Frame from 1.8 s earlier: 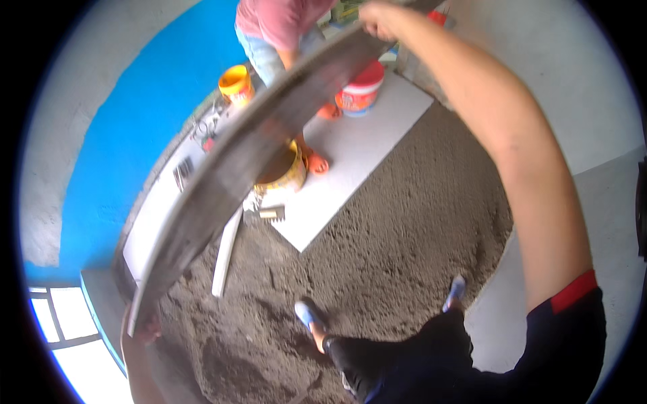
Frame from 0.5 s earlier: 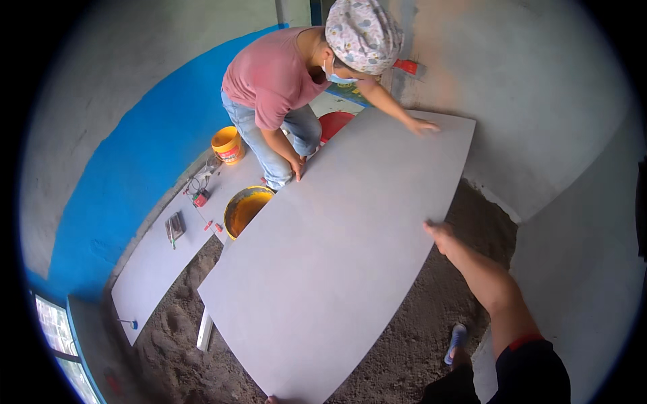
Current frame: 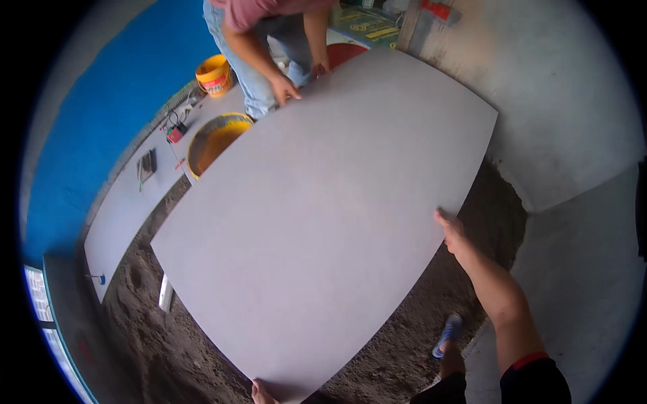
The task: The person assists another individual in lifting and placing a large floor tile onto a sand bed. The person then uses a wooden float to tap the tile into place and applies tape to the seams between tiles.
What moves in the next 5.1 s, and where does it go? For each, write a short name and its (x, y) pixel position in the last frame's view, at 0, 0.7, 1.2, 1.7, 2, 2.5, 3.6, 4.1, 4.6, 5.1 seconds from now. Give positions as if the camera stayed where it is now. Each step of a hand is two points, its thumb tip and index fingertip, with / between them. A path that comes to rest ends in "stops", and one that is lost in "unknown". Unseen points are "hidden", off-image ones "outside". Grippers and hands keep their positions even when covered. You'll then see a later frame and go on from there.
large light grey floor tile: (329, 217) (317, 225) (324, 235) (334, 242) (348, 247) (370, 248) (388, 246) stops
left hand: (256, 380)/(262, 379) (259, 379)/(267, 374) outside/(277, 399) outside (305, 399)/(311, 400) (311, 396)/(319, 395) (337, 382)/(335, 382) (335, 384)/(335, 384) (340, 384)/(342, 385) (344, 382)/(341, 383)
right hand: (436, 211)/(441, 215) (432, 217)/(430, 221) (440, 232)/(437, 239) (453, 247)/(449, 252) (458, 251)/(453, 258) (456, 266)/(456, 272) (465, 262)/(466, 266) (465, 258)/(465, 261) (466, 256)/(466, 259) (469, 257)/(470, 262)

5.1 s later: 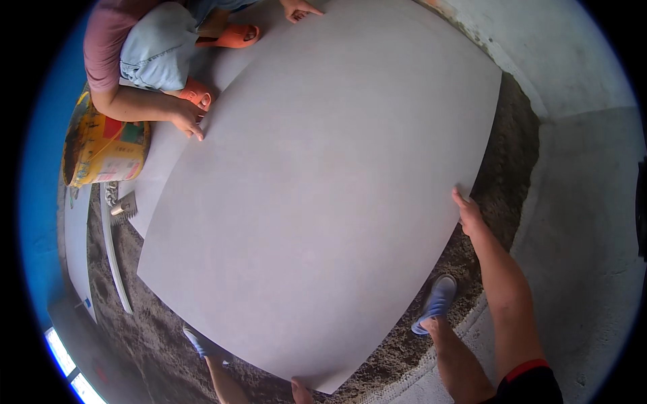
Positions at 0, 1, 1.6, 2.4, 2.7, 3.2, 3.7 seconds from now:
large light grey floor tile: (323, 187) (317, 189) (322, 187) (306, 213) (296, 215) (305, 211) (310, 202)
left hand: (296, 377)/(298, 373) (291, 370)/(295, 370) (295, 368)/(304, 368) (305, 359)/(312, 362) (305, 358)/(314, 359) (304, 357)/(310, 357) (301, 353)/(310, 356)

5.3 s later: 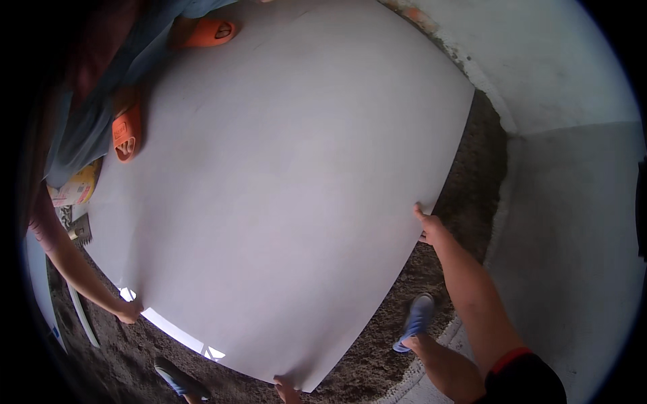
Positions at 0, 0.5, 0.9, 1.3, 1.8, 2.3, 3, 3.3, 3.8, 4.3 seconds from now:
large light grey floor tile: (298, 192) (305, 189) (287, 211) (287, 222) (284, 207) stops
left hand: (274, 373)/(282, 373) (273, 371)/(281, 374) (299, 377)/(293, 368) (303, 377)/(308, 383) (270, 367)/(287, 372) outside outside outside unknown
right hand: (414, 205)/(413, 217) (415, 207)/(419, 215) (423, 218)/(424, 222) (375, 315)/(381, 305) (340, 380)/(349, 366) (421, 351)/(426, 336) unknown

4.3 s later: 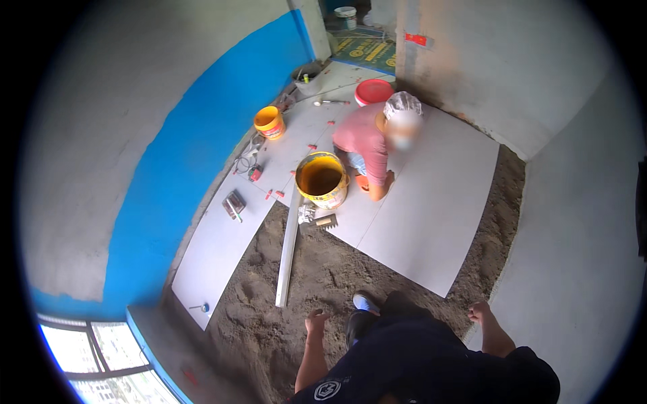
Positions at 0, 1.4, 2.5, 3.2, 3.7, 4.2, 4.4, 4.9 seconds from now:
large stained yellow bucket: (321, 180) (321, 180) (330, 178) (316, 173) (255, 214) (201, 250) (192, 253) (195, 259)
left hand: (326, 315)/(320, 313) (243, 310)/(245, 310) (262, 347)/(268, 355) (245, 347)/(251, 352) (240, 346)/(247, 350) (268, 354)/(270, 355) (264, 345)/(266, 345) (274, 358)/(277, 357)
right hand: (469, 307)/(471, 307) (375, 253)/(378, 252) (344, 192)/(350, 199) (335, 180)/(338, 179) (273, 205)/(278, 206) (209, 246)/(212, 247) (199, 251)/(202, 251) (208, 255)/(215, 254)

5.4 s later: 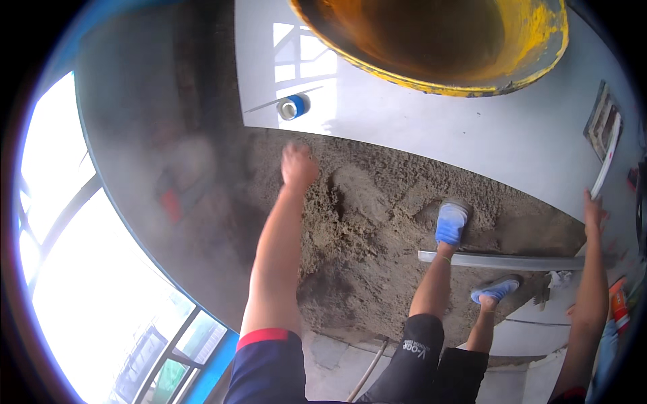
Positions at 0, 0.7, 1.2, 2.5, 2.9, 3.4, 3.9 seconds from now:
tapping float with white handle: (604, 129) (600, 153) (579, 209) outside (458, 398) (502, 368) (520, 380)
blue tape roll with white stick: (291, 107) (335, 122) (438, 197) (474, 403) outside hidden hidden
left hand: (312, 161)/(304, 150) (337, 117)/(335, 117) (410, 190)/(408, 173) (450, 367)/(451, 362) (586, 354)/(586, 348) unknown
right hand: (587, 189)/(602, 194) (565, 198)/(570, 202) (559, 239)/(550, 245) (427, 402)/outside (446, 398)/(443, 400) (496, 381)/(496, 376) (515, 390)/(511, 389)

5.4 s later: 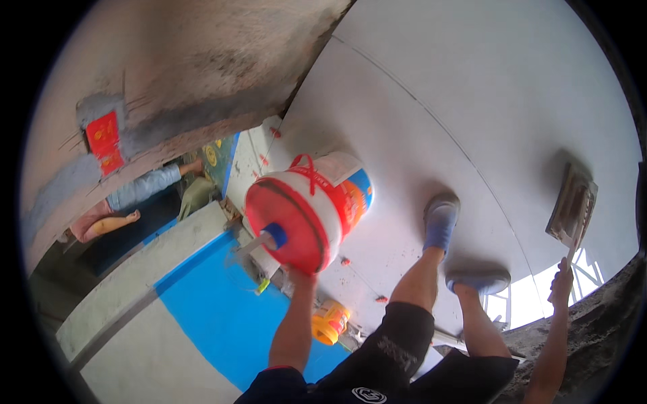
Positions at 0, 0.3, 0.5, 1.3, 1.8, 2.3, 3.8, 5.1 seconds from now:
tapping float with white handle: (572, 207) (573, 208) (577, 210) (582, 204) hidden (537, 28) hidden hidden
red and white bucket with red lid: (308, 212) (273, 199) (277, 187) (286, 183) (286, 183) (286, 183) (286, 183) hidden
left hand: (288, 255)/(297, 242) (249, 240)/(240, 237) (232, 230)/(243, 220) (458, 62)/(439, 45) (457, 73)/(432, 53) (458, 73)/(434, 54) (446, 81)/(422, 64) (421, 61)/(407, 45)
right hand: (565, 259)/(560, 267) (564, 256)/(560, 259) (569, 251)/(565, 252) (587, 234)/(578, 242) unknown

